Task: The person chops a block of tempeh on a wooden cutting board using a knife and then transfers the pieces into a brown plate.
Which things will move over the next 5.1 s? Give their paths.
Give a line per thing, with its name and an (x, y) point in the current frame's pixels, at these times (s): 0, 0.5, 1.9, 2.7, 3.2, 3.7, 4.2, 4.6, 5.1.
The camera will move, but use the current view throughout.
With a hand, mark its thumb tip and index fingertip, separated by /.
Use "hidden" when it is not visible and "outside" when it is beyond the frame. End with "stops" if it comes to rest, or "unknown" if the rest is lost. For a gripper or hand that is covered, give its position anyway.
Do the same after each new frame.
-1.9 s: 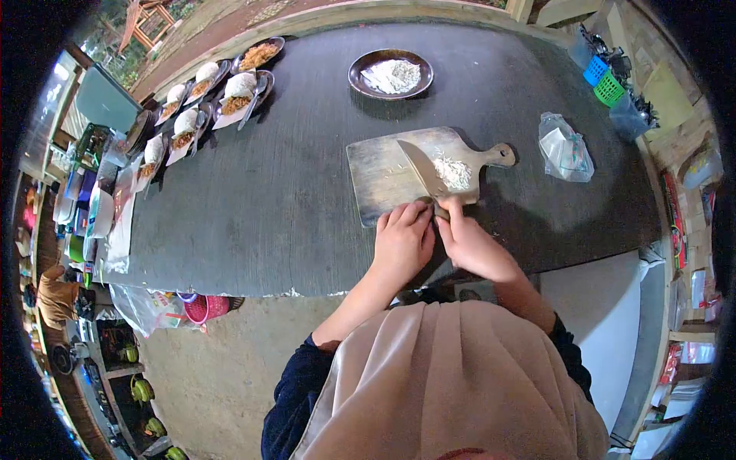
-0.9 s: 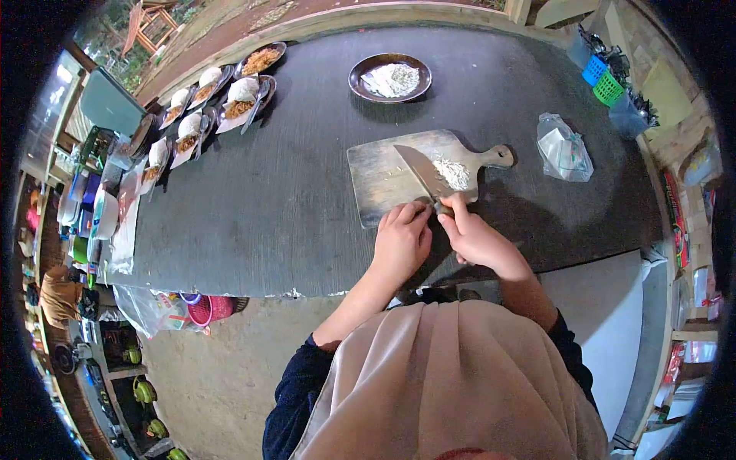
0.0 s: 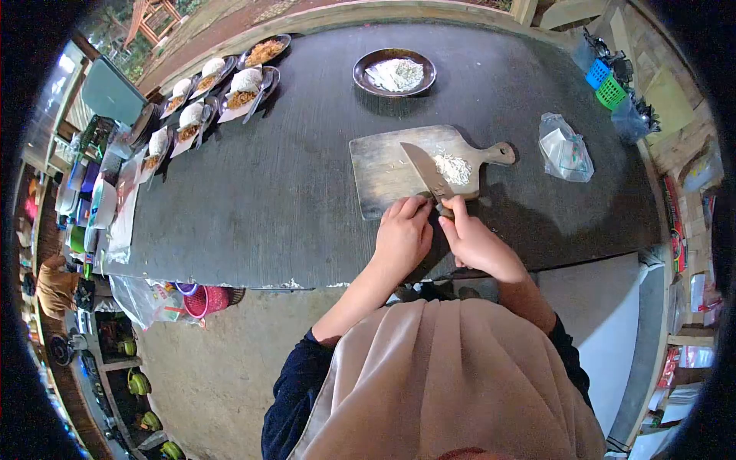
kitchen knife: (434, 181) (435, 187) (437, 185) (434, 182) (440, 178) (469, 203) (465, 222) (463, 211) (465, 207)
right hand: (444, 226)/(449, 213) (447, 227)/(451, 209) (443, 227)/(447, 214) (439, 222)/(446, 210) (453, 214)/(455, 205) (489, 239)/(482, 225) (494, 246)/(485, 232) (490, 239)/(482, 227) (488, 245)/(482, 228)

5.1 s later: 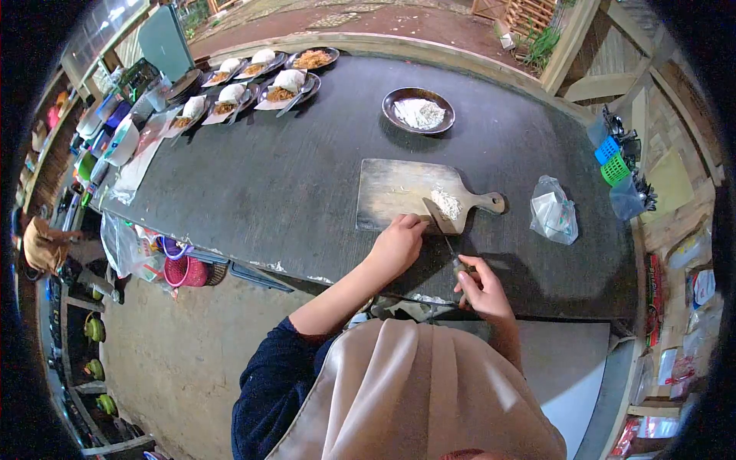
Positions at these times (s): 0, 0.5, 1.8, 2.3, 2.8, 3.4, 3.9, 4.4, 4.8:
kitchen knife: (447, 238) (439, 240) (436, 234) (444, 243) (439, 236) (436, 238) (434, 240) (435, 241) (430, 237)
right hand: (460, 275)/(458, 260) (449, 280)/(451, 264) (449, 270)/(450, 252) (453, 278)/(454, 265) (451, 272)/(450, 259) (444, 273)/(447, 262) (444, 274)/(448, 260) stops

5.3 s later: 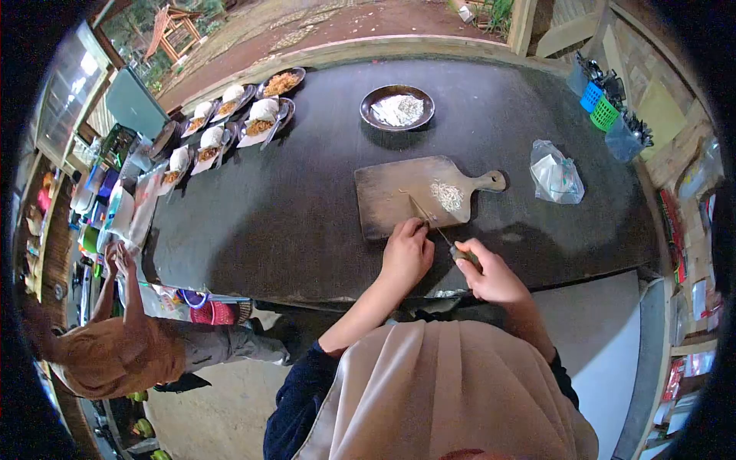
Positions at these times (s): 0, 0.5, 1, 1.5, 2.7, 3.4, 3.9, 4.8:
kitchen knife: (440, 232) (436, 231) (440, 236) (431, 227) (429, 225) (431, 227) (429, 226) (426, 222)
left hand: (427, 242)/(426, 230) (426, 240)/(425, 228) (426, 242)/(425, 228) (425, 242)/(425, 230) (424, 241)/(422, 231) (423, 241)/(421, 230) (420, 247)/(420, 235) (414, 256)/(417, 238)
right hand: (457, 264)/(458, 248) (451, 262)/(453, 246) (455, 264)/(456, 247) (449, 259)/(451, 244) (447, 258)/(449, 241) (448, 262)/(450, 245) (446, 261)/(448, 246) (445, 254)/(446, 237)

